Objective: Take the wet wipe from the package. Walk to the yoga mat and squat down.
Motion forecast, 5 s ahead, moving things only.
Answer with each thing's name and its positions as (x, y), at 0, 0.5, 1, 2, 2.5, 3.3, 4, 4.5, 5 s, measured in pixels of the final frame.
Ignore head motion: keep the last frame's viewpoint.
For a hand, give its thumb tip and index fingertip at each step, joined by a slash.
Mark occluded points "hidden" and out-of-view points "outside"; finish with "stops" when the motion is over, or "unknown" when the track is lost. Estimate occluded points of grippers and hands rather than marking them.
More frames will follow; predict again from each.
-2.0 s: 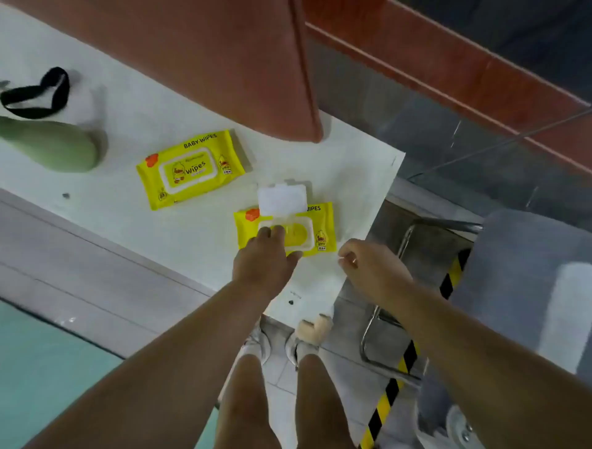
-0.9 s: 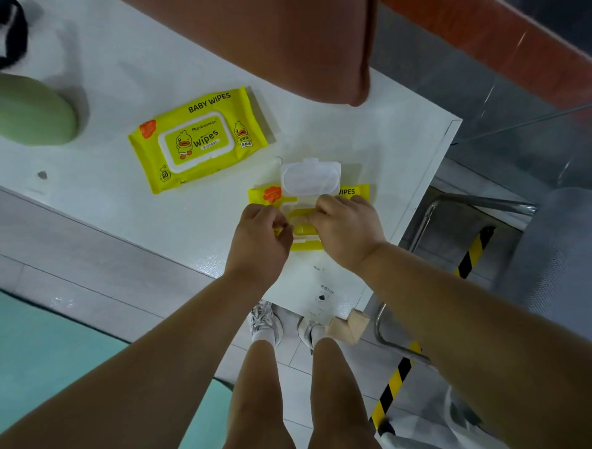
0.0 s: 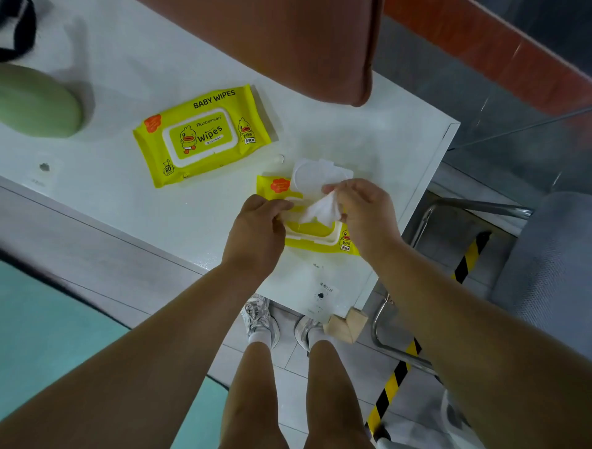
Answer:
open yellow wet wipe package: (310, 218) (309, 216) (309, 215) (309, 221) (311, 218) (301, 211) stops
white wet wipe: (323, 209) hidden hidden (329, 226) (332, 217) (356, 212) (402, 304) outside outside
left hand: (274, 219)/(289, 199) (274, 218)/(289, 198) (278, 218)/(288, 200) (276, 219)/(288, 197) (278, 217)/(291, 197) (279, 210)/(282, 193) (215, 352)/(213, 323) outside outside
right hand: (336, 196)/(327, 201) (330, 215)/(351, 231) (335, 246)/(330, 239) (323, 214)/(322, 221) (313, 216)/(317, 218) (377, 184)/(373, 197) (380, 297)/(390, 300) outside outside

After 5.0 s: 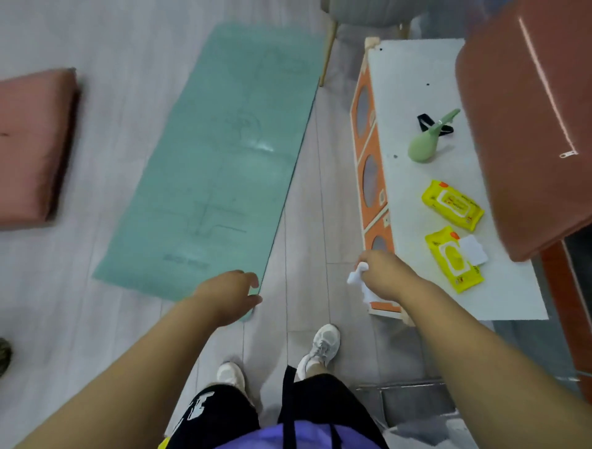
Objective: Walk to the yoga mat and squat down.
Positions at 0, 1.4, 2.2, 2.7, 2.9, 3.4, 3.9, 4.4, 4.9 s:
white wet wipe: (363, 282) outside outside outside outside (39, 30) (74, 92) hidden hidden
green yoga mat: (227, 153) (227, 153) (227, 153) (227, 153) (227, 153) (227, 153) (227, 153) (227, 153) (240, 132)
left hand: (262, 293)/(257, 282) outside outside outside outside outside (80, 58)/(90, 64) (140, 102)/(147, 105) (171, 115)/(183, 117)
right hand: (363, 277)/(356, 281) outside outside outside outside (40, 25)/(51, 32) (73, 89)/(79, 93) (134, 126)/(140, 130) (157, 136)/(170, 140)

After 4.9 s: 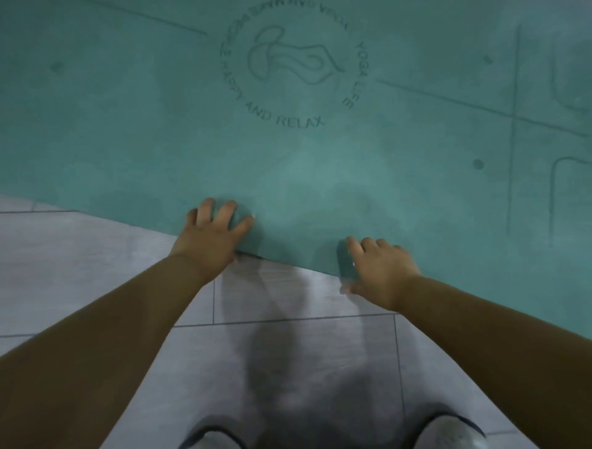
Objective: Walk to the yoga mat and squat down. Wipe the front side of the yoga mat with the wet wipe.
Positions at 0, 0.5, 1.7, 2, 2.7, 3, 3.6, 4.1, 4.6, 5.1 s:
green yoga mat: (294, 65) (293, 66) (348, 218) (370, 237) (388, 242) (387, 255) (379, 293) (391, 255) (423, 230) (393, 249)
left hand: (241, 254)/(251, 212) (212, 225)/(237, 205) outside outside outside outside outside outside outside outside
right hand: (339, 282)/(347, 236) (383, 283)/(372, 262) outside outside outside outside outside outside outside outside

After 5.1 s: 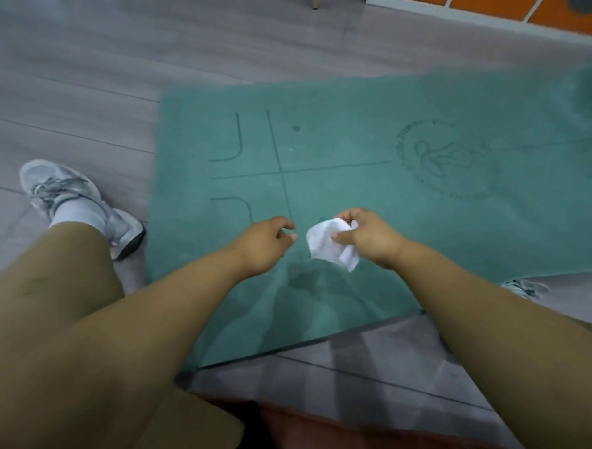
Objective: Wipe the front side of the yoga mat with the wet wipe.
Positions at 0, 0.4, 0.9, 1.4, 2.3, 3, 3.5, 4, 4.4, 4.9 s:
white wet wipe: (331, 243) (310, 233) (271, 212) (276, 213) (244, 205) (220, 187) (190, 192) (203, 184) (185, 249) (264, 202)
left hand: (296, 234)/(295, 227) (292, 220)/(285, 223) (252, 203)/(254, 197) (226, 208)/(225, 207) (175, 216)/(173, 197) (164, 232)/(164, 210) (159, 211)/(168, 186) (153, 203)/(167, 186) (170, 227)/(160, 220) (200, 223)/(194, 220)
right hand: (330, 236)/(334, 227) (317, 219)/(320, 231) (286, 214)/(281, 202) (269, 206)/(277, 204) (243, 213)/(241, 198) (227, 192)/(218, 184) (190, 187)/(198, 192) (202, 177)/(210, 186) (182, 248)/(193, 254) (267, 209)/(264, 201)

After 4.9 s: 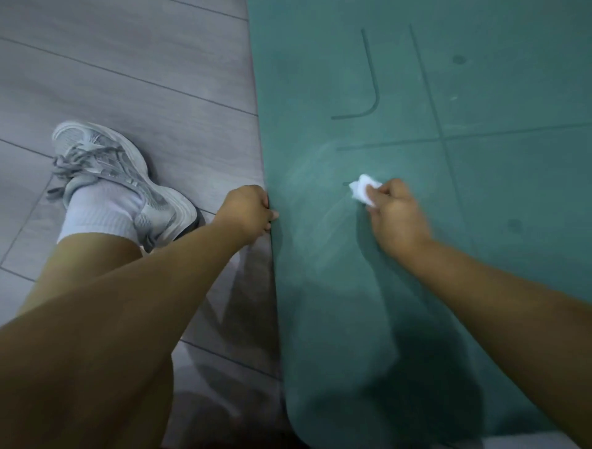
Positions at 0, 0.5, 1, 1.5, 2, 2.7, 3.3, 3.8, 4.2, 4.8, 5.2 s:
white wet wipe: (364, 190) (389, 166) (382, 212) (324, 307) (330, 354) (452, 275) (486, 306) (549, 326) (497, 304) (477, 233) (384, 252)
left hand: (271, 216)/(267, 215) (276, 224)/(267, 191) (284, 254)/(273, 224) (291, 246)/(296, 213) (296, 257)/(303, 222) (303, 285)/(307, 258) (316, 310)/(311, 291) (357, 321)/(356, 293) (369, 293)/(367, 272) (347, 237)/(344, 216) (351, 220)/(339, 185)
right hand: (370, 203)/(363, 187) (386, 159)/(393, 175) (388, 217)/(384, 218) (327, 301)/(332, 302) (327, 344)/(348, 351) (472, 299)/(461, 268) (500, 338)/(495, 308) (571, 355)/(557, 332) (525, 319)/(518, 304) (495, 249)/(484, 231) (409, 254)/(393, 234)

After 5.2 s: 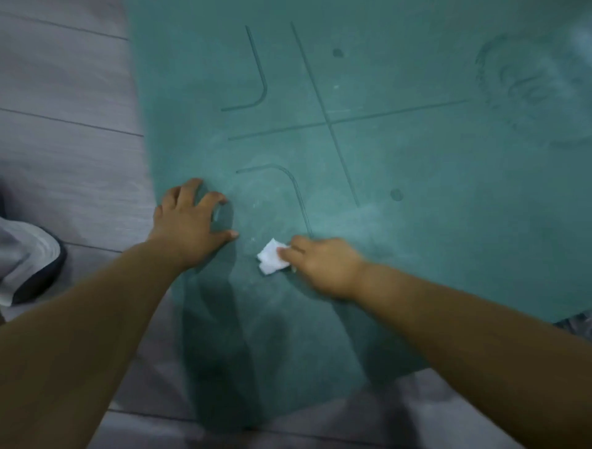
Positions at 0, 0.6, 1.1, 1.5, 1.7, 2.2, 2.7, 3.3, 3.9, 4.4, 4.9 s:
white wet wipe: (273, 256) (283, 196) (240, 164) (242, 163) (372, 122) (390, 130) (420, 163) (448, 184) (423, 241) (447, 271) (431, 295)
left hand: (236, 229)/(222, 195) (225, 206)/(200, 169) (211, 203)/(190, 171) (217, 197)/(191, 171) (243, 200)/(222, 171) (274, 202)/(257, 169) (306, 227)/(287, 190) (308, 229)/(288, 191) (314, 274)/(297, 229) (316, 313)/(301, 264) (294, 338)/(295, 287)
right hand: (295, 254)/(280, 237) (302, 203)/(292, 197) (261, 171)/(242, 149) (276, 170)/(253, 147) (382, 139)/(371, 112) (404, 148)/(393, 125) (432, 179)/(426, 158) (454, 204)/(451, 185) (434, 267)/(429, 241) (454, 299)/(451, 272) (440, 330)/(438, 296)

